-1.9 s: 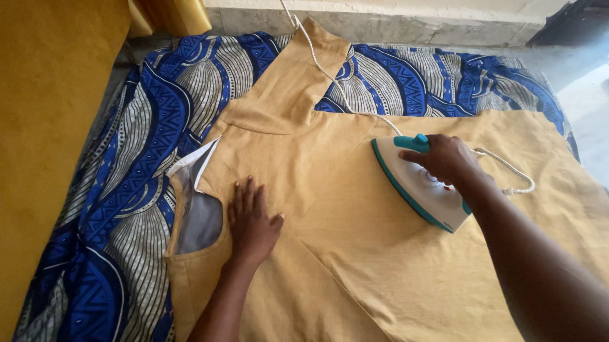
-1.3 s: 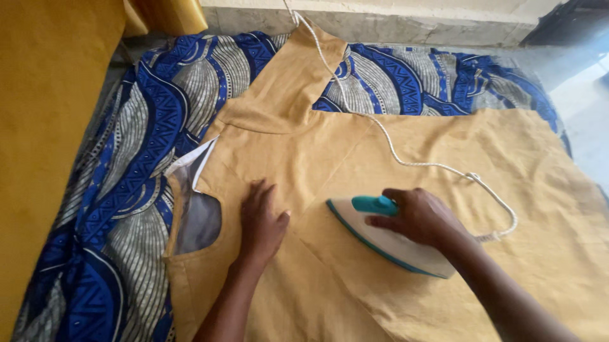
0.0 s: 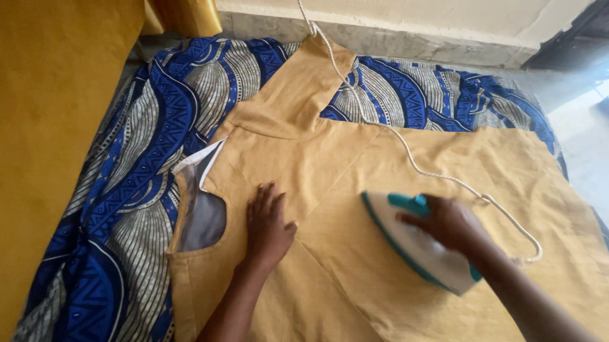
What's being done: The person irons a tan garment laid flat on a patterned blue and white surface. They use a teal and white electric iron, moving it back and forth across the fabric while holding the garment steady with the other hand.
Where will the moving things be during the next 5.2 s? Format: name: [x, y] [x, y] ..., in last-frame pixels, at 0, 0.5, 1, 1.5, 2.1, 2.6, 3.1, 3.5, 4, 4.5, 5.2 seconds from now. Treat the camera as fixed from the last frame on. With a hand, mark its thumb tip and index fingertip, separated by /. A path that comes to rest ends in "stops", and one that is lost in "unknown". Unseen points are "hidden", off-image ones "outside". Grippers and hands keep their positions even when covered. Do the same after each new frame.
teal and white electric iron: [421, 239] [369, 263] [378, 295] [377, 292] [368, 283] [388, 300] [371, 276] [392, 299] [381, 297] [429, 293] [418, 228]
left hand: [295, 224]/[283, 193] [298, 226]/[282, 192] [298, 228]/[283, 193] [291, 226]/[283, 194] [288, 228]/[281, 195] [277, 213]/[273, 191] [268, 217]/[268, 208] [268, 220]/[269, 207] [271, 218]/[271, 206] [284, 223]/[273, 202] [285, 224]/[273, 203]
right hand: [399, 217]/[418, 211] [336, 247]/[354, 232] [354, 283]/[369, 269] [345, 279]/[360, 263] [338, 269]/[356, 257] [360, 287]/[378, 277] [339, 261]/[361, 255] [361, 283]/[384, 277] [348, 287]/[369, 276] [406, 274]/[432, 274] [393, 203]/[414, 206]

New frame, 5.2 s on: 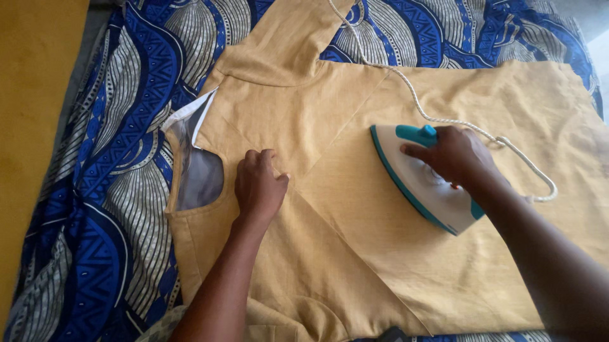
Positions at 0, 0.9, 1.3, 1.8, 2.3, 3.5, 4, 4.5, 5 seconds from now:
teal and white electric iron: [428, 177] [414, 194] [396, 234] [369, 210] [420, 252] [385, 231] [397, 260] [376, 244] [400, 272]
left hand: [285, 176]/[272, 154] [287, 177]/[274, 156] [286, 178]/[272, 156] [283, 179]/[271, 157] [305, 184]/[294, 159] [312, 190]/[304, 164] [308, 188]/[303, 165] [301, 185]/[305, 168] [302, 186]/[304, 166]
right hand: [402, 150]/[424, 153] [390, 168]/[411, 166] [365, 215]/[389, 208] [336, 188]/[359, 180] [392, 233]/[417, 229] [355, 213]/[378, 211] [360, 250]/[381, 237] [340, 231]/[360, 216] [372, 261]/[389, 245]

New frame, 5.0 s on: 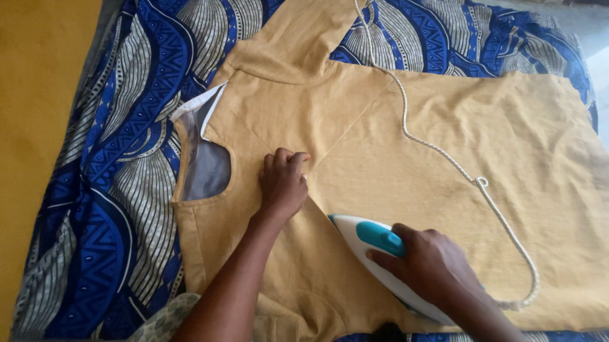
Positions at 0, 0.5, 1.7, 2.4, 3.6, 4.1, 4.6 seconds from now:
teal and white electric iron: [398, 265] [364, 219] [377, 238] [408, 275] [377, 231] [373, 210] [409, 201]
left hand: [304, 177]/[306, 157] [297, 178]/[307, 158] [302, 177]/[307, 156] [315, 187]/[312, 163] [329, 175]/[316, 155] stops
right hand: [371, 253]/[388, 238] [333, 200]/[358, 194] [346, 225]/[368, 214] [381, 268]/[398, 252] [348, 214]/[372, 207] [339, 192]/[366, 184] [380, 178]/[404, 177]

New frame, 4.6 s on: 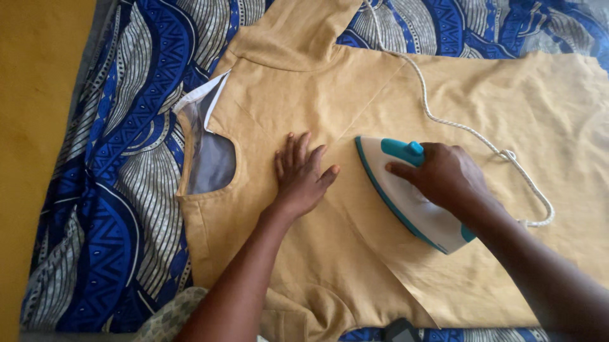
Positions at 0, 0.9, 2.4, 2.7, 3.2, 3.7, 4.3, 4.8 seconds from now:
teal and white electric iron: [419, 192] [412, 205] [419, 222] [414, 218] [399, 211] [421, 237] [468, 244] [386, 254]
left hand: [337, 170]/[322, 145] [350, 158]/[345, 131] [295, 181]/[283, 151] [293, 177]/[281, 149] [290, 170]/[282, 147] [291, 176]/[283, 151] [291, 177]/[284, 149] [267, 181]/[257, 159]
right hand: [390, 168]/[414, 167] [387, 181]/[411, 179] [395, 196]/[422, 194] [391, 190]/[417, 186] [375, 185]/[404, 185] [399, 211]/[422, 213] [444, 217]/[473, 223] [361, 244]/[386, 232]

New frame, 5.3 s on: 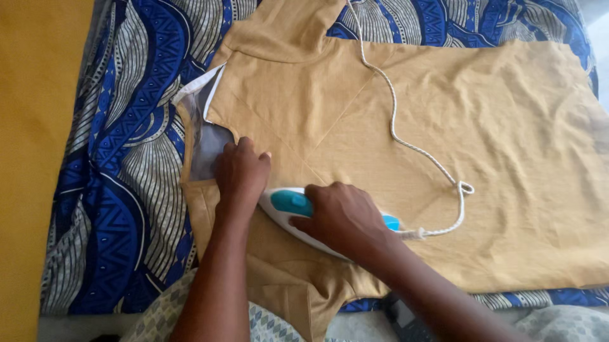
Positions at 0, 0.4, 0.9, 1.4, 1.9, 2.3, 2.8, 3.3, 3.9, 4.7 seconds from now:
teal and white electric iron: [324, 220] [392, 225] [446, 167] [482, 207] [534, 175] [491, 181] [459, 180] [444, 173] [410, 207] [406, 208]
left hand: [268, 153]/[249, 146] [269, 158]/[249, 149] [268, 159]/[249, 148] [277, 159]/[262, 148] [337, 185]/[326, 155] [334, 187]/[323, 156] [326, 181]/[317, 156] [325, 179]/[317, 158] stops
right hand: [291, 224]/[311, 207] [368, 215]/[388, 202] [421, 145]/[442, 146] [460, 187]/[487, 187] [513, 150]/[540, 165] [467, 158]/[489, 162] [437, 158]/[460, 158] [421, 148]/[443, 152] [387, 189]/[410, 180] [381, 188]/[407, 184]

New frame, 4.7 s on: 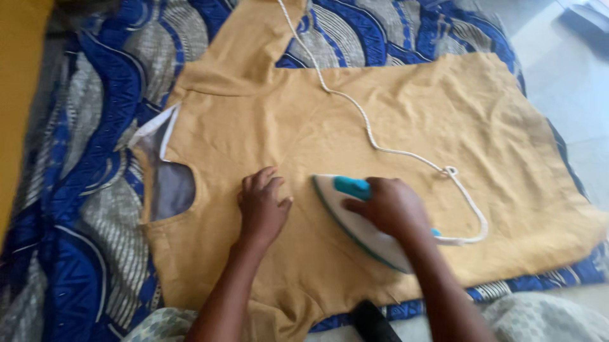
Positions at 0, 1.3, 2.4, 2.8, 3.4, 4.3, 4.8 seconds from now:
teal and white electric iron: [369, 220] [392, 207] [352, 221] [340, 192] [357, 230] [333, 207] [384, 199]
right hand: [344, 203]/[368, 198] [367, 188]/[390, 183] [325, 207]/[349, 196] [316, 177]/[340, 169] [331, 214]/[353, 204] [308, 193]/[330, 184] [364, 176]/[386, 170]

